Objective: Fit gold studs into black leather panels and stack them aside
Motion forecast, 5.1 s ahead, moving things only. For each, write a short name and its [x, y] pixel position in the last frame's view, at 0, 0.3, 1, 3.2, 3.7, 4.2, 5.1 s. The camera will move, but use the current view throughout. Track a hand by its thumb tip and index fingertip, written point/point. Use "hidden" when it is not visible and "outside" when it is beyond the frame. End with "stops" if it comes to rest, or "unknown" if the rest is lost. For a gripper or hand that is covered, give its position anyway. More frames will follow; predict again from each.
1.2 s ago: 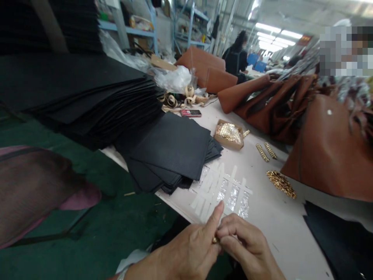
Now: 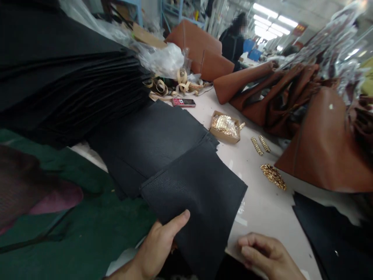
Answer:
black leather panel: [195, 204] [209, 219] [216, 226] [227, 208] hidden hidden [229, 209]
gold stud: hidden [227, 225] [217, 231] [226, 213] hidden hidden [233, 219]
left hand: [186, 208]/[192, 208] [203, 226]/[200, 241] [205, 230]/[205, 238] [213, 247]/[232, 224] unknown
right hand: [240, 250]/[238, 254] [230, 226]/[230, 224] [220, 231]/[218, 234] [282, 192]/[276, 187] [277, 185]/[279, 187] [256, 204]/[251, 203] [235, 216]/[235, 222]

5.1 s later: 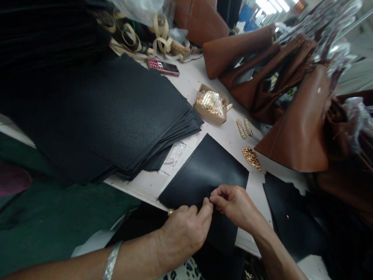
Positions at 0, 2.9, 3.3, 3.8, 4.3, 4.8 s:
black leather panel: [207, 191] [300, 225] stops
handful of gold studs: [171, 212] hidden [167, 230] [146, 227] [122, 225] [94, 221]
gold stud: [210, 200] [292, 221] stops
right hand: [212, 197]/[211, 203] [233, 199]/[228, 190] [185, 218]/[173, 214] [168, 212]/[163, 218] [127, 215]/[121, 216] [97, 226]/[97, 231]

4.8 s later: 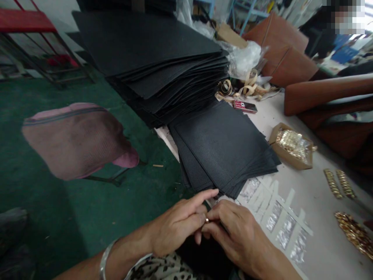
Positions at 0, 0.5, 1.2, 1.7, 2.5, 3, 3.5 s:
black leather panel: [223, 145] [223, 145] [223, 145] [223, 145] [223, 145] [223, 159] [230, 195]
handful of gold studs: [206, 221] [206, 220] [205, 226] [204, 231] hidden hidden hidden
left hand: [208, 215]/[218, 193] [208, 221]/[218, 197] [206, 236]/[221, 213] [210, 235]/[225, 208] [210, 208]/[214, 185] [205, 193]/[201, 185] [236, 223]/[226, 225]
right hand: [208, 226]/[207, 230] [216, 226]/[206, 228] [217, 234]/[209, 238] [221, 238]/[206, 224] [227, 185]/[220, 188] [241, 190]/[233, 194] [280, 236]/[271, 233]

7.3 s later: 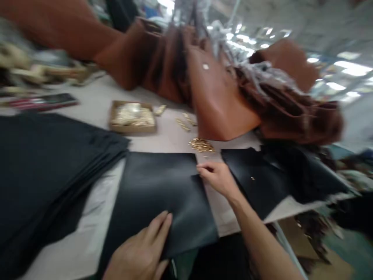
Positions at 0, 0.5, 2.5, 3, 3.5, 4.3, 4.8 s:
black leather panel: hidden [162, 203] [159, 212] [254, 192] [243, 175] stops
black leather panel: [47, 171] [47, 171] [47, 171] [47, 171] [47, 171] [47, 171] [75, 181]
gold stud: hidden [165, 216] [162, 221] [245, 191] [245, 177] stops
right hand: [195, 167]/[193, 172] [160, 218]/[158, 224] [185, 195]/[185, 183] [277, 187]/[276, 177] [240, 208]/[238, 198] outside outside

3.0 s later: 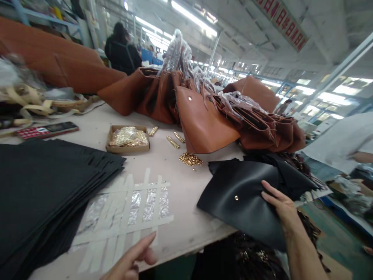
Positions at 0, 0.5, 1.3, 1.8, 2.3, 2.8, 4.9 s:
black leather panel: [245, 198] [235, 185] stops
black leather panel: [47, 191] [47, 191] [47, 191] outside outside outside [155, 216]
gold stud: [236, 198] [237, 186] stops
right hand: [259, 189]/[259, 181] [231, 211]/[229, 203] outside [3, 223]/outside [88, 236]/[71, 248] [111, 245]/[118, 240] [184, 194]/[178, 193]

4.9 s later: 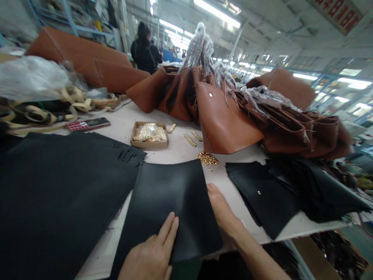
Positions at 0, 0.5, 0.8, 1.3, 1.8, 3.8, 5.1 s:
black leather panel: [172, 212] [172, 212] [173, 212] [173, 213] [173, 217] [259, 196] [259, 196]
gold stud: hidden hidden hidden [175, 217] [172, 224] [260, 200] [260, 200]
right hand: [201, 194]/[195, 192] [214, 164]/[211, 172] unknown

